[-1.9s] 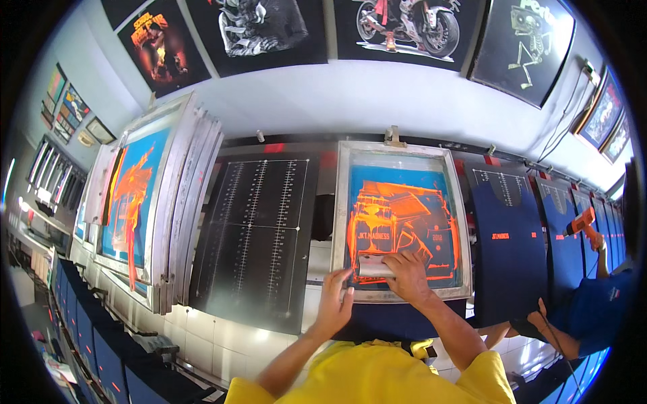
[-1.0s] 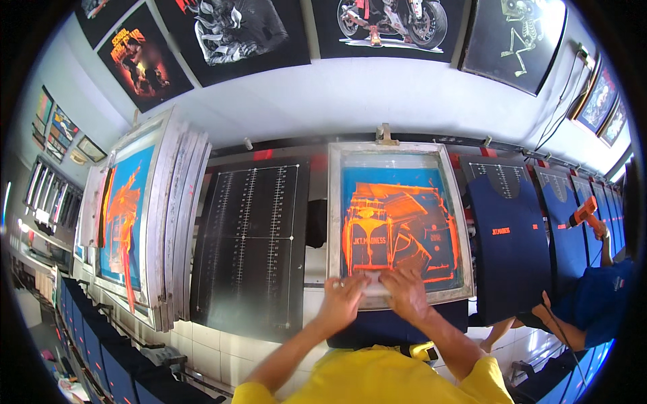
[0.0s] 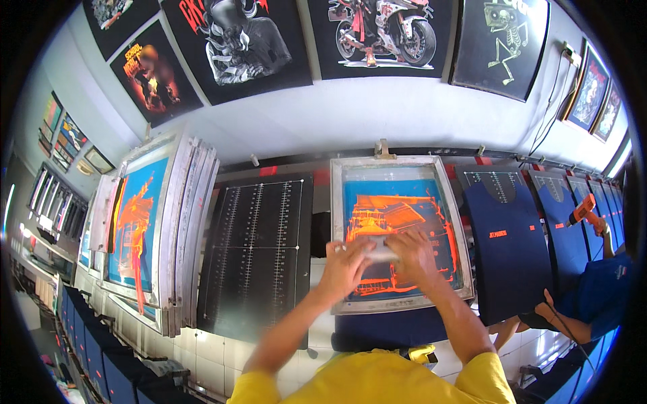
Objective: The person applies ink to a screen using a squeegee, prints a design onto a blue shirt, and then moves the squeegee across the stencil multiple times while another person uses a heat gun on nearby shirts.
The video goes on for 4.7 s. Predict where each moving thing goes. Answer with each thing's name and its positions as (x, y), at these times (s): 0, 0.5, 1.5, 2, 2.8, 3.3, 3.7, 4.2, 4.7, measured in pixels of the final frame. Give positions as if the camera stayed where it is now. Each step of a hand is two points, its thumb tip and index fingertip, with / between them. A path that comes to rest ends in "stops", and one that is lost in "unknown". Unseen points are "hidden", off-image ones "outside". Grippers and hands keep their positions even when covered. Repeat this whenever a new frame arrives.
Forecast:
metal-framed printing screen with blue stencil and orange ink: (396, 234) (396, 234) (393, 229) (406, 226) (396, 270) (373, 299) (391, 309) (369, 370) outside
small metal-handled squeegee: (379, 249) (376, 298) (382, 283) (379, 278) (333, 333) (304, 340) (297, 353) (289, 368) (281, 381)
left hand: (367, 260)/(373, 245) (367, 316)/(371, 302) (340, 270)/(339, 272) (341, 260)/(342, 263) (294, 295)/(298, 300) (272, 299)/(277, 301) (278, 292)/(278, 298) (274, 322)/(282, 321) (300, 333)/(305, 331)
right hand: (393, 254)/(390, 244) (379, 317)/(382, 296) (468, 247)/(469, 241) (474, 256)/(473, 253) (455, 308)/(452, 306) (418, 356)/(416, 352) (407, 375)/(404, 371) outside outside

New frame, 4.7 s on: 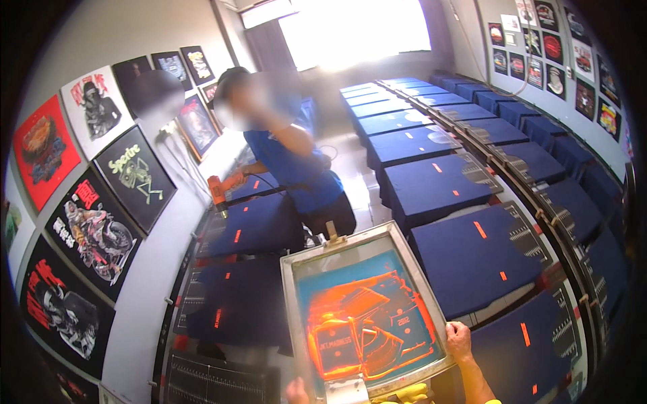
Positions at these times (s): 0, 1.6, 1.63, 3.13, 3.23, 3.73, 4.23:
metal-framed printing screen with blue stencil and orange ink: (362, 315) (454, 215) (454, 212) (334, 152) (331, 151) (328, 151) (326, 134)
small metal-handled squeegee: (347, 393) (422, 266) (422, 263) (350, 174) (348, 173) (342, 172) hidden
left hand: (296, 381)/(300, 380) (397, 231)/(395, 236) (397, 228)/(395, 233) (320, 167)/(324, 171) (317, 167)/(321, 172) (313, 163)/(315, 171) (318, 151)/(317, 157)
right hand: (448, 326)/(446, 325) (513, 263)/(512, 272) (512, 258)/(511, 267) (384, 144)/(383, 148) (379, 142)/(379, 146) (367, 140)/(368, 143) unknown

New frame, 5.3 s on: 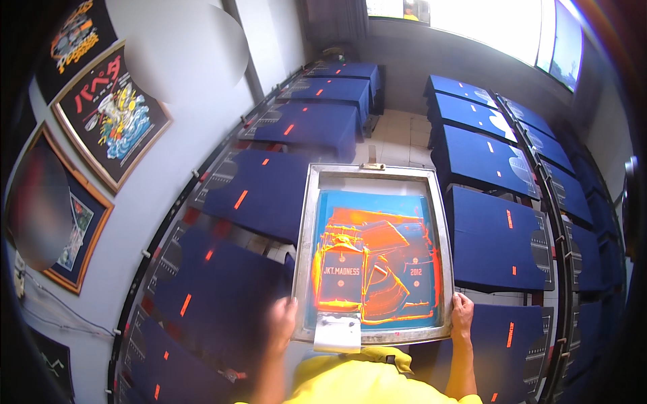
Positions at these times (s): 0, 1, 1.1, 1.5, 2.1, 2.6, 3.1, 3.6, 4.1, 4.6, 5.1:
metal-framed printing screen with blue stencil and orange ink: (374, 255) (424, 158) (426, 151) (423, 121) (430, 105) (426, 98) (423, 98) stops
small metal-handled squeegee: (338, 333) (390, 195) (395, 185) (398, 144) (406, 119) (399, 105) stops
left hand: (294, 298)/(297, 301) (362, 165)/(360, 169) (367, 155)/(365, 160) (373, 124)/(372, 128) (389, 97)/(386, 101) (385, 89)/(383, 92) (382, 89)/(380, 93) (386, 85)/(384, 89) (390, 78)/(386, 82) (391, 77)/(386, 81) (389, 82)/(386, 88)
right hand: (455, 294)/(448, 293) (476, 203)/(471, 205) (475, 194)/(471, 196) (467, 155)/(463, 158) (468, 140)/(463, 142) (458, 129)/(454, 131) (452, 127)/(449, 129) stops

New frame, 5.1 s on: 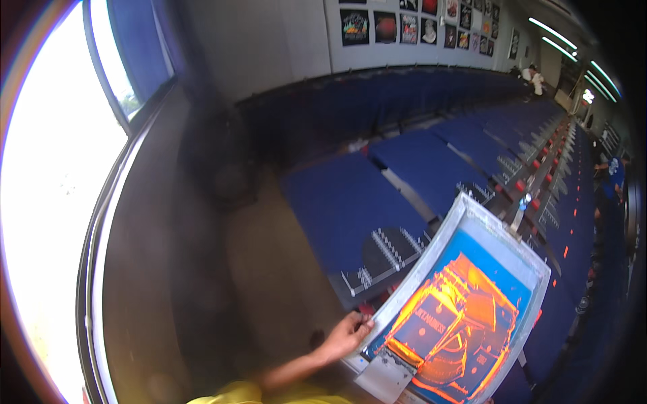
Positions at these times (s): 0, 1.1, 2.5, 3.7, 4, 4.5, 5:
metal-framed printing screen with blue stencil and orange ink: (461, 309) (452, 304) (470, 321) (469, 315) (466, 320) (467, 321) (467, 326)
small metal-handled squeegee: (385, 377) (386, 373) (394, 279) (434, 234) (432, 238) (430, 238) (430, 245)
left hand: (374, 321)/(371, 319) (363, 329)/(361, 324) (426, 236)/(425, 241) (473, 230)/(463, 230) (472, 232)/(461, 233) (473, 231)/(461, 234) (472, 239)/(464, 244)
right hand: (486, 400)/(484, 395) (483, 371)/(479, 370) outside/(391, 403) (351, 374)/(351, 369) (350, 376)/(348, 369) stops

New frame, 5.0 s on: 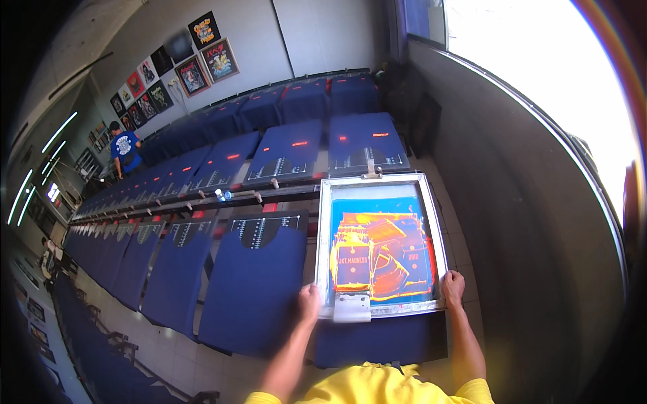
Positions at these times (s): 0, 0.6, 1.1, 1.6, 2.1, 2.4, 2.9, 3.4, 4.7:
small metal-handled squeegee: (352, 307) (352, 307) (353, 297) (387, 307) (388, 283) (388, 267) (378, 235) (348, 240) (372, 239)
right hand: (449, 272)/(446, 275) (389, 305)/(391, 288) (364, 308)/(357, 292) (395, 317)/(391, 304) (393, 291)/(392, 281) (391, 277)/(391, 268) (385, 241)/(379, 231) (355, 237)/(347, 237) (376, 234)/(371, 237)

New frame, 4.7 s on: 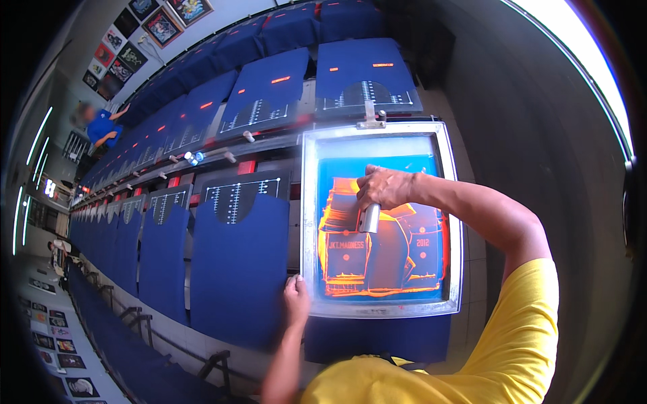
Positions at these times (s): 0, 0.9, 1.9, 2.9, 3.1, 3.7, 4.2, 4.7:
small metal-handled squeegee: (371, 215) (426, 204) (424, 194) (421, 283) (417, 291) (416, 294) (419, 297) (425, 297)
left hand: (299, 278)/(301, 276) (296, 277)/(298, 274) (297, 274)/(300, 272) (299, 271)/(300, 269) (298, 269)/(300, 266) (295, 267)/(298, 269) (294, 276)/(298, 280) (293, 277)/(296, 291)
right hand: (375, 210)/(369, 213) (438, 205)/(429, 197) (437, 199)/(432, 191) (431, 292)/(428, 283) (417, 312)/(424, 288) (454, 265)/(459, 254) (461, 257)/(460, 250) (463, 256)/(461, 249)

